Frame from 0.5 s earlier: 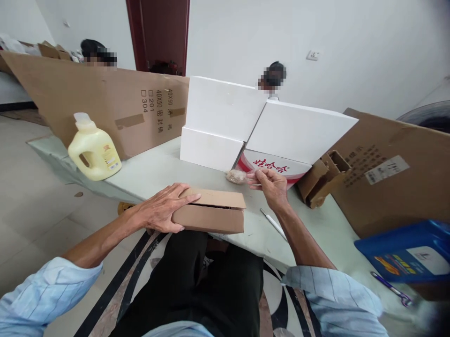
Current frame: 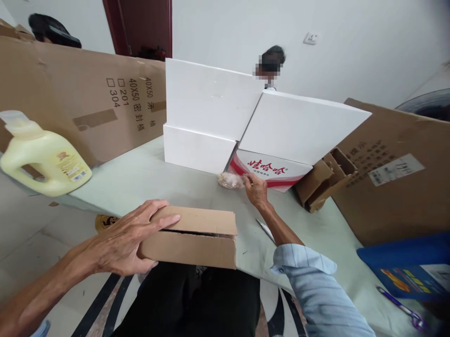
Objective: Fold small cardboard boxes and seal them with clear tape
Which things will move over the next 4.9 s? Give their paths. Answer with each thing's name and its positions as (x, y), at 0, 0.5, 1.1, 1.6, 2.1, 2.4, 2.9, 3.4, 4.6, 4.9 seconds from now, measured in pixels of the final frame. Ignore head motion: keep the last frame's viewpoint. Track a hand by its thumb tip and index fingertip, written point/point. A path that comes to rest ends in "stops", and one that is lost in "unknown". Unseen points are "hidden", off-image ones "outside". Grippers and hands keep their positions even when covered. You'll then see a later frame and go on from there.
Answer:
small brown cardboard box: (190, 238) (191, 239) (191, 239) (191, 239) (191, 239) (192, 237) (187, 241) (186, 249) (195, 248) (199, 248)
left hand: (149, 251)/(179, 217) (149, 249)/(180, 215) (149, 250)/(180, 216) (148, 248)/(179, 216) (148, 249)/(180, 216) (150, 250)/(180, 213) (156, 261)/(164, 212) (148, 270)/(163, 238) (141, 267)/(152, 247) (150, 255)/(150, 233)
right hand: (243, 176)/(241, 179) (233, 176)/(232, 179) (232, 182)/(231, 183) (231, 182)/(229, 183) (226, 183)/(230, 178) (229, 178)/(232, 175) (236, 241)/(231, 234) (220, 271)/(217, 251) (224, 271)/(236, 262) (229, 261)/(244, 257)

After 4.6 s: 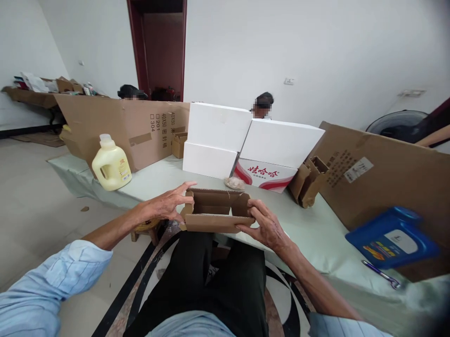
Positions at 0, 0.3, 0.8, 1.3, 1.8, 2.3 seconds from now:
small brown cardboard box: (218, 211) (221, 210) (223, 207) (224, 203) (218, 203) (213, 205)
left hand: (184, 224)/(191, 211) (188, 218)/(188, 203) (200, 200)/(191, 187) (202, 189)/(182, 167) (196, 193)/(188, 185) (195, 192)/(188, 187)
right hand: (237, 224)/(244, 219) (240, 216)/(249, 214) (242, 209)/(256, 201) (243, 212)/(242, 208) (243, 224)/(244, 228) (247, 232)/(247, 237)

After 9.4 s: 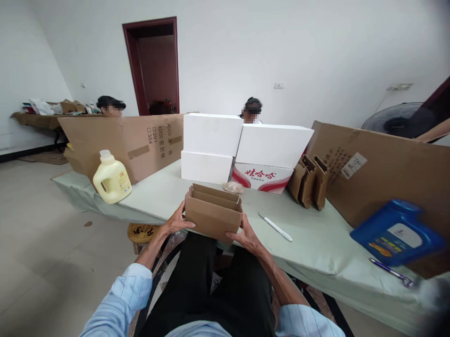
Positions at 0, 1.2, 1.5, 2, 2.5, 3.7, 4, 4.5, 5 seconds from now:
white-handled knife: (276, 227) (276, 227) (276, 227) (276, 227) (271, 225) (228, 213) (227, 213) stops
left hand: (196, 225)/(192, 198) (194, 236)/(191, 195) (195, 228)/(188, 197) (189, 230)/(184, 210) (187, 233)/(183, 216) (188, 238)/(183, 218) stops
right hand: (227, 231)/(234, 204) (247, 206)/(232, 216) (242, 206)/(237, 217) (241, 206)/(237, 215) (278, 235)/(278, 234) (241, 216)/(241, 216) (239, 215)/(240, 215) stops

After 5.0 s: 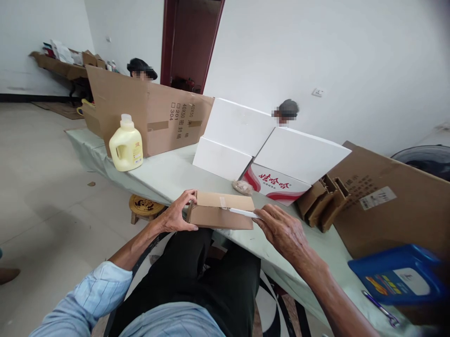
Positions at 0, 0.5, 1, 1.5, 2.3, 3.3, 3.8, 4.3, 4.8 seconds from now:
white-handled knife: (243, 213) (244, 214) (282, 215) (266, 230) (275, 238) stops
left hand: (195, 227)/(196, 206) (195, 228)/(197, 207) (195, 228)/(197, 203) (197, 228)/(204, 196) (202, 227)/(211, 205) (221, 211)/(223, 213) (222, 207)/(224, 213) (224, 207)/(220, 215) (221, 207)/(219, 214)
right hand: (255, 218)/(254, 218) (256, 218)/(257, 219) (285, 224)/(281, 222) (274, 228)/(273, 223) (234, 220)/(237, 215) (234, 215)/(233, 217) stops

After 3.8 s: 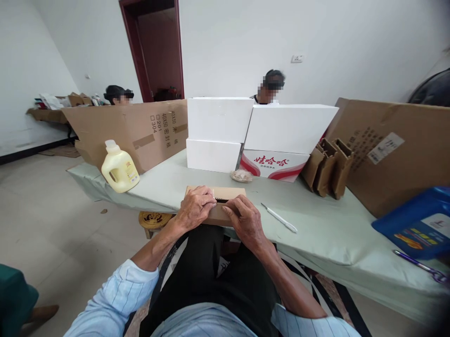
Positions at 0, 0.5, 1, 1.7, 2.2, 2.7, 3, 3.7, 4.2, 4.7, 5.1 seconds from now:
small brown cardboard box: (219, 206) (217, 206) (217, 206) (216, 206) (214, 205) (210, 209) (211, 209) stops
left hand: (214, 202)/(217, 207) (214, 201)/(214, 210) (212, 201)/(212, 209) (211, 205)/(211, 213) (213, 218)/(210, 227) (210, 195)/(207, 198) (209, 195)/(208, 199) (206, 199)/(208, 198) (206, 199)/(208, 196) (210, 209)/(210, 203) (209, 204)/(208, 211)
right hand: (226, 206)/(226, 210) (226, 206)/(226, 210) (225, 206)/(225, 210) (225, 206)/(226, 211) (225, 207)/(226, 213) (224, 213)/(224, 218) (223, 214)/(224, 219) (224, 214)/(224, 219) (224, 214)/(226, 219) (224, 214)/(226, 220) (224, 217)/(223, 205)

